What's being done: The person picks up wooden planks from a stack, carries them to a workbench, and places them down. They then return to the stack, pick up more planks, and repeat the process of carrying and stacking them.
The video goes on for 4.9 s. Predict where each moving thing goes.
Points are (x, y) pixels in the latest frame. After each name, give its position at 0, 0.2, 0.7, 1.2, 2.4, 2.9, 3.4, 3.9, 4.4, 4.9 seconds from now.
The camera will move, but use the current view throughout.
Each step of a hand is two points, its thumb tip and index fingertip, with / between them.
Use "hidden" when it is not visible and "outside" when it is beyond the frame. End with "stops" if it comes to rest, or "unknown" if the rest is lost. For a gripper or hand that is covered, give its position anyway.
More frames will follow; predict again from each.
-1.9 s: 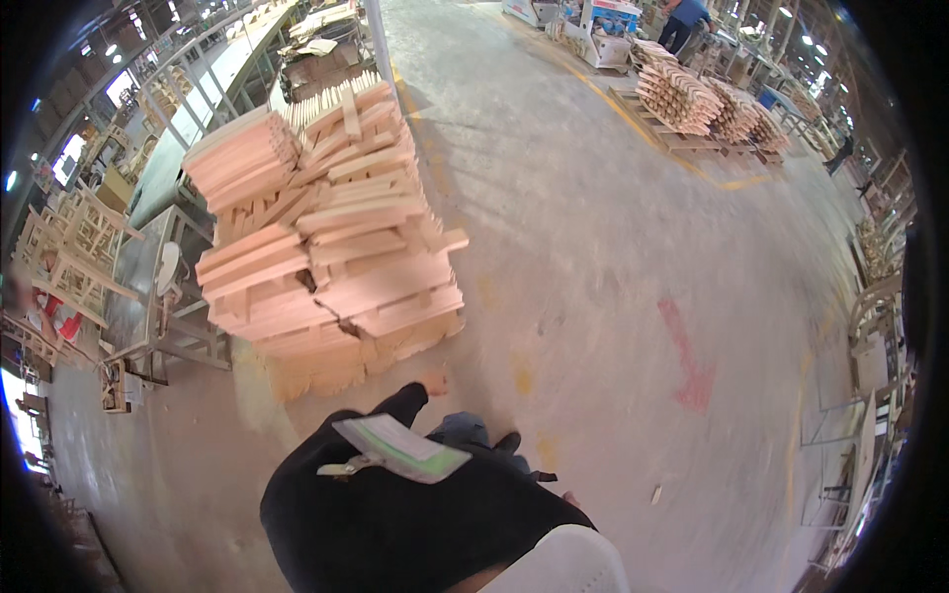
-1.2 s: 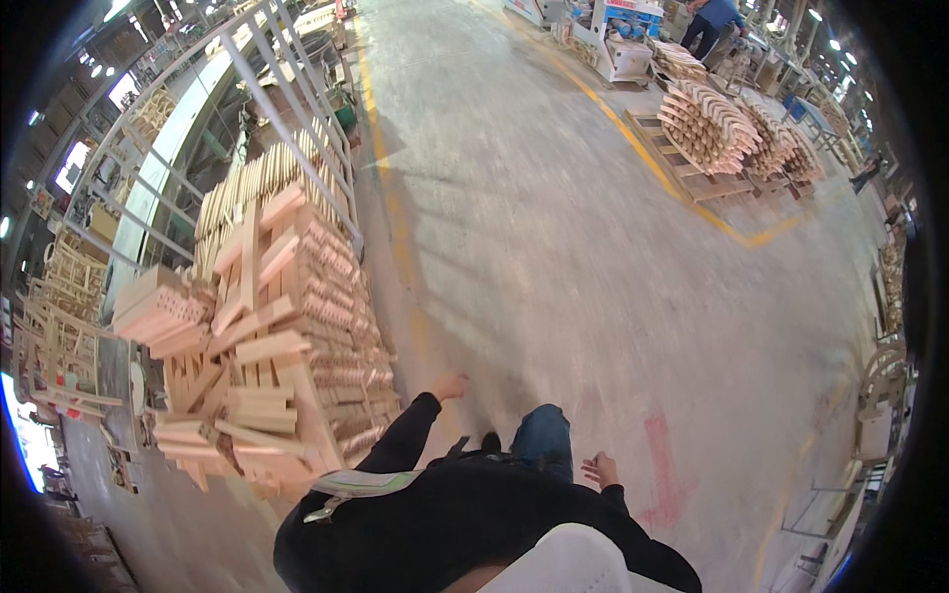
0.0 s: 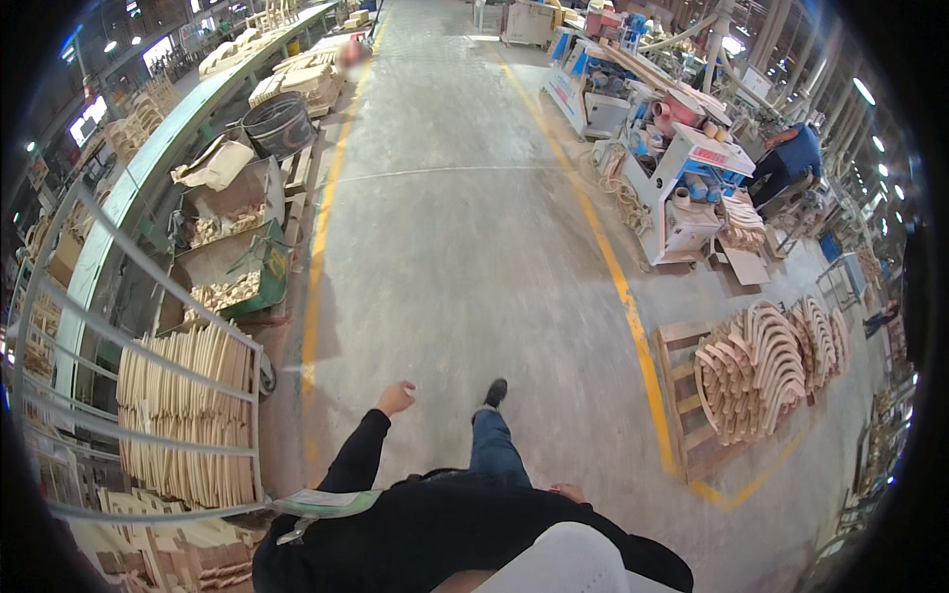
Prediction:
left hand: (409, 403)/(410, 393) (410, 361)/(408, 353) (418, 288)/(416, 291) (438, 163)/(437, 163) (425, 84)/(427, 87) (427, 73)/(426, 76) (427, 44)/(426, 46) (422, 43)/(422, 44) (423, 28)/(423, 29) (426, 24)/(427, 26)
right hand: (555, 483)/(551, 484) (562, 405)/(558, 410) (548, 227)/(545, 233) (540, 211)/(538, 216) (493, 91)/(492, 94) (474, 49)/(474, 53) (479, 67)/(480, 68) (458, 27)/(457, 29) (462, 33)/(462, 35) (456, 17)/(456, 18)

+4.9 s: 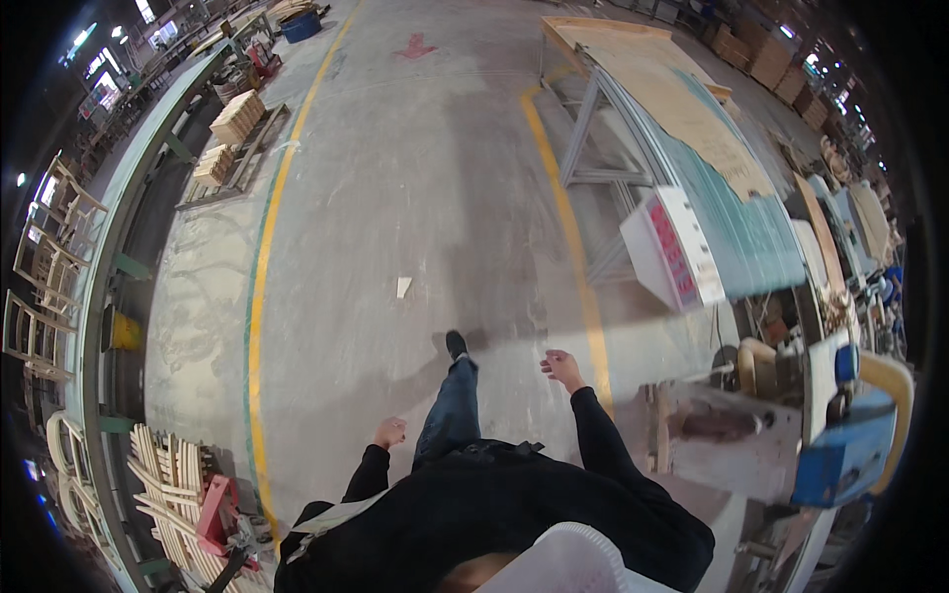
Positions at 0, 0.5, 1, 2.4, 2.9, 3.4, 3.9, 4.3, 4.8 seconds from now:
left hand: (402, 426)/(406, 430) (409, 232)/(411, 233) (406, 155)/(410, 157) (439, 38)/(439, 40) (459, 9)/(460, 11) (475, 6)/(474, 7) outside outside outside
right hand: (548, 355)/(545, 355) (556, 293)/(556, 295) (514, 131)/(516, 135) (497, 22)/(499, 27) (515, 38)/(518, 40) (523, 0)/(523, 3) (537, 2)/(536, 4) outside outside

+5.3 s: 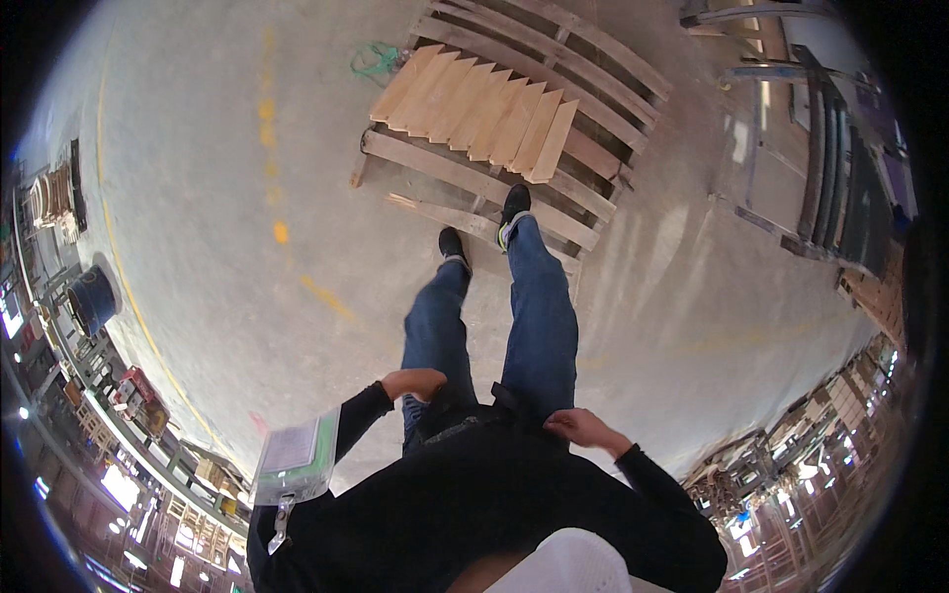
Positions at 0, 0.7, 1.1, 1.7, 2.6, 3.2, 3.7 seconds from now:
bundle of angle-cut wooden planks: (535, 130) (537, 130) (534, 129) (547, 130) (558, 135) (481, 113) (476, 103)
left hand: (434, 397)/(440, 393) (480, 159)/(487, 155) (484, 161)/(488, 157) (507, 170)/(503, 172) (535, 115)/(523, 114) (449, 81)/(458, 81) (395, 90)/(405, 85)
right hand: (551, 426)/(549, 425) (565, 141)/(558, 141) (563, 138)/(553, 137) (578, 142)/(567, 144) (598, 159)/(581, 147) (521, 120)/(505, 114) (520, 110)/(506, 105)

